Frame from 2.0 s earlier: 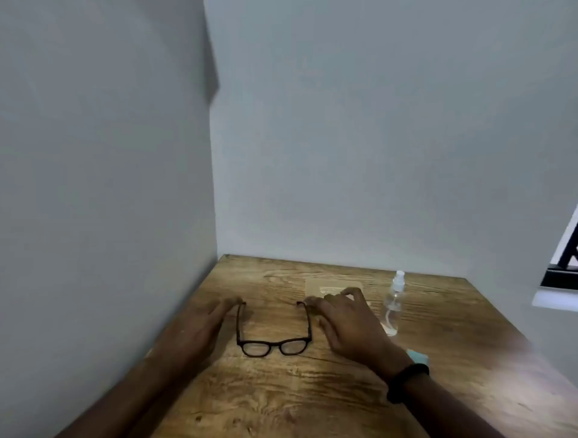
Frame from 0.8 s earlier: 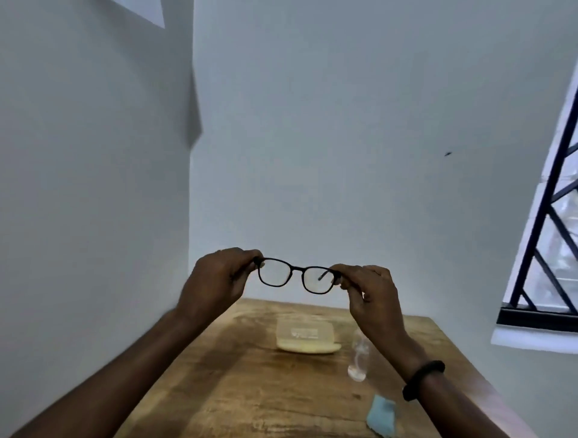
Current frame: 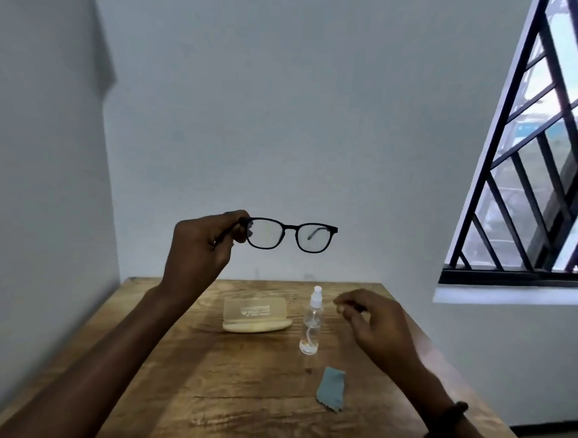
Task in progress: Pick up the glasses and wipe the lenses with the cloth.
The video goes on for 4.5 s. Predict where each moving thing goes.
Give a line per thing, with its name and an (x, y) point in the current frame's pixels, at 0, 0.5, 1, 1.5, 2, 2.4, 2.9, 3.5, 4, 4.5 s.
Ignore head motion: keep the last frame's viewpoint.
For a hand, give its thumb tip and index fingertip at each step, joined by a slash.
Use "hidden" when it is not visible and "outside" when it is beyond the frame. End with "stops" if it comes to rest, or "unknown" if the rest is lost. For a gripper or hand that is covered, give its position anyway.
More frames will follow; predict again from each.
black-framed glasses: (290, 228) (281, 247) (261, 245) (221, 230) (233, 228) (228, 220) (214, 219) (230, 203) (226, 220) (248, 219)
light blue cleaning cloth: (331, 388) (322, 391) (270, 251) (220, 235) (229, 236) (205, 242) (209, 222) (266, 246) (274, 260) (301, 244)
left hand: (228, 227)/(246, 224) (227, 251)/(246, 244) (213, 250)/(228, 246) (206, 232)/(217, 234) (201, 229)/(213, 236) (203, 221)/(211, 228) (204, 214)/(222, 209) (174, 207)/(194, 207) (171, 209)/(189, 207) (193, 231)/(199, 219)
right hand: (344, 307)/(336, 303) (320, 386)/(318, 374) (283, 253)/(290, 239) (239, 234)/(241, 230) (252, 232)/(248, 228) (234, 235)/(229, 229) (237, 218)/(234, 210) (278, 242)/(273, 233) (287, 259)/(278, 250) (311, 240)/(304, 232)

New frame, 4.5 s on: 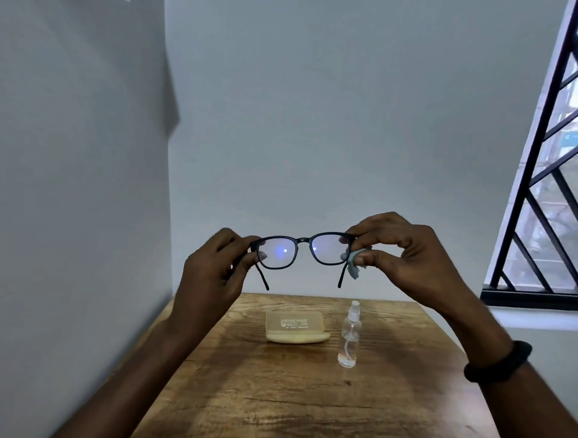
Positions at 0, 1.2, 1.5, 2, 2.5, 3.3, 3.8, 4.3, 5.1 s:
black-framed glasses: (303, 240) (314, 239) (314, 238) (313, 234) (303, 238) (306, 239) (303, 241) (302, 257) (338, 233)
light blue cleaning cloth: (355, 262) (332, 244) (350, 251) (332, 255) (315, 247) (320, 244) (315, 250) (314, 269) (352, 253)
left hand: (257, 250)/(260, 240) (256, 243)/(268, 235) (255, 246)/(267, 240) (254, 239)/(264, 235) (259, 244)/(267, 237) (260, 242)/(265, 239) (261, 246)/(265, 239) (262, 251)/(270, 246) (267, 254)/(263, 247)
right hand: (355, 259)/(350, 252) (336, 242)/(336, 235) (355, 250)/(354, 243) (336, 255)/(335, 248) (318, 247)/(320, 241) (327, 238)/(322, 235) (324, 243)/(319, 236) (321, 265)/(315, 260) (355, 243)/(345, 246)

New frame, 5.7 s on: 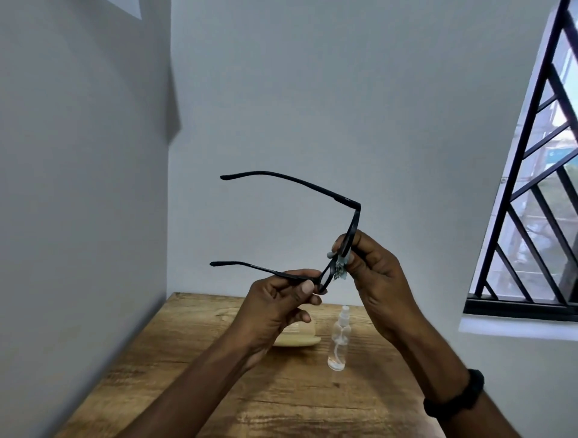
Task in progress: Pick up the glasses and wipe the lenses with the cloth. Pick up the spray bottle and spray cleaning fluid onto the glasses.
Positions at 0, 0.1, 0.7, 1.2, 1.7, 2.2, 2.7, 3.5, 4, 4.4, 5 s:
black-framed glasses: (342, 247) (342, 247) (329, 253) (319, 251) (313, 248) (311, 250) stops
light blue cleaning cloth: (340, 266) (338, 266) (338, 284) (327, 293) (320, 392) (327, 403) stops
clear spray bottle: (340, 340) (340, 340) (340, 340) (340, 340) (340, 340) (340, 340) (335, 330) (304, 312) (304, 319) (331, 317) (359, 313)
left hand: (312, 286)/(319, 276) (307, 281)/(314, 274) (280, 265)/(281, 256) (273, 267)/(275, 256) (266, 263)/(267, 252) stops
right hand: (339, 250)/(330, 249) (338, 252)/(328, 254) (342, 278)/(336, 270) (331, 287)/(336, 286) (322, 380)/(326, 379) (339, 333)/(368, 298) (328, 338)/(348, 300) (290, 311)/(301, 265) (285, 312)/(300, 265) (316, 304)/(337, 258) (334, 300)/(355, 258)

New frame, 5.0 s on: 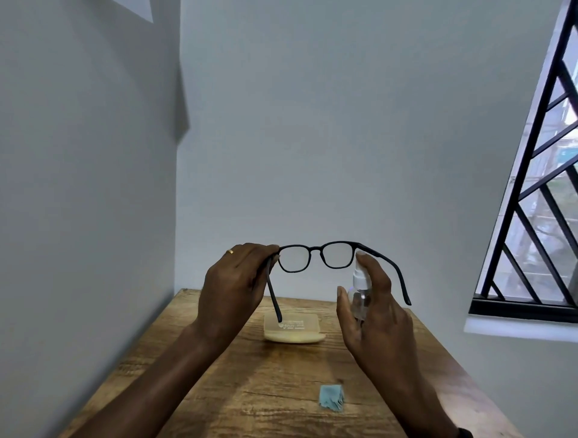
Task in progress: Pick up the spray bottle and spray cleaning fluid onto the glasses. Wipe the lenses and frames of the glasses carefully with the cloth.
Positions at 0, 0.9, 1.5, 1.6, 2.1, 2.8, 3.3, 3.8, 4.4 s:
black-framed glasses: (315, 248) (312, 248) (313, 251) (312, 252) (308, 254) (301, 261) (309, 254) (305, 252) (296, 261)
light blue cleaning cloth: (331, 396) (331, 396) (331, 396) (331, 396) (326, 394) (313, 258) (302, 270) (291, 272) (292, 274)
clear spray bottle: (361, 294) (370, 316) (372, 351) stops
left hand: (270, 260)/(272, 250) (266, 259)/(268, 249) (267, 262)/(269, 251) (267, 261)/(268, 252) (263, 264)/(264, 255) (278, 270)/(282, 258) (276, 268)/(281, 257) (276, 263)/(280, 251) (276, 270)/(280, 258)
right hand: (339, 295)/(360, 255) (352, 317)/(374, 287) (376, 337)/(401, 320) (374, 333)/(381, 320) (326, 390)/(320, 376) (316, 254)/(318, 254) (309, 272)/(312, 272) (297, 268)/(297, 271) (303, 269)/(302, 269)

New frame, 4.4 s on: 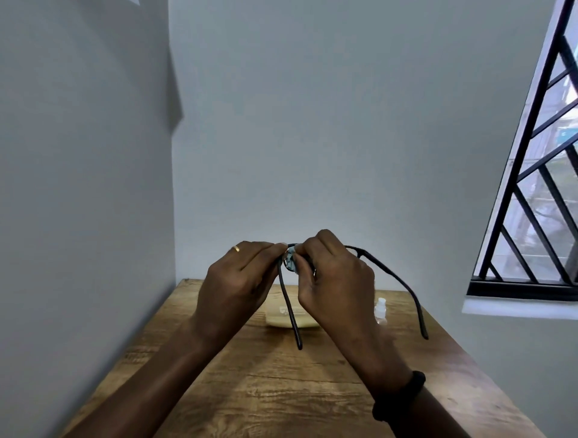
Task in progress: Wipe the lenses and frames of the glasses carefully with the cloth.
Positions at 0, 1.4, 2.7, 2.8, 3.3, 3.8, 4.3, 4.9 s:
black-framed glasses: (294, 247) (312, 251) (330, 251) (318, 255) (294, 240) (299, 246) (311, 258) (316, 263)
light blue cleaning cloth: (291, 259) (331, 254) (289, 274) (284, 277) (297, 282) (316, 283) (373, 271) (305, 283)
left hand: (274, 256)/(278, 245) (266, 265)/(269, 258) (280, 273)/(279, 268) (279, 274)/(277, 271) (288, 281)/(281, 284) (291, 285)/(288, 283) (293, 283)/(290, 280) (288, 285)/(286, 286)
right hand: (301, 254)/(300, 255) (342, 251)/(343, 255) (300, 263)/(293, 257) (295, 273)/(287, 261) (297, 285)/(292, 271) (308, 279)/(308, 272) (351, 273)/(356, 262) (294, 293)/(302, 274)

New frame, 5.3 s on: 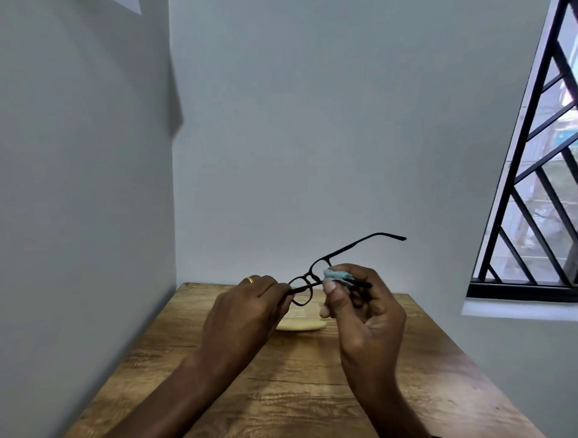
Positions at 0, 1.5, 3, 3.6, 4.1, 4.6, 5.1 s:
black-framed glasses: (311, 275) (286, 303) (298, 279) (287, 275) (287, 261) (291, 277) (287, 293)
light blue cleaning cloth: (339, 277) (332, 293) (326, 278) (368, 247) (298, 271) (339, 247) (308, 287)
left hand: (289, 294)/(286, 293) (260, 269)/(267, 273) (290, 287)/(287, 280) (262, 272)/(266, 266) (275, 273)/(275, 264) (271, 277)/(272, 270) (265, 270)/(265, 268)
right hand: (330, 282)/(332, 273) (326, 301)/(320, 298) (319, 279)/(316, 278) (363, 251)/(359, 244) (292, 282)/(290, 270) (337, 253)/(328, 244) (308, 298)/(305, 276)

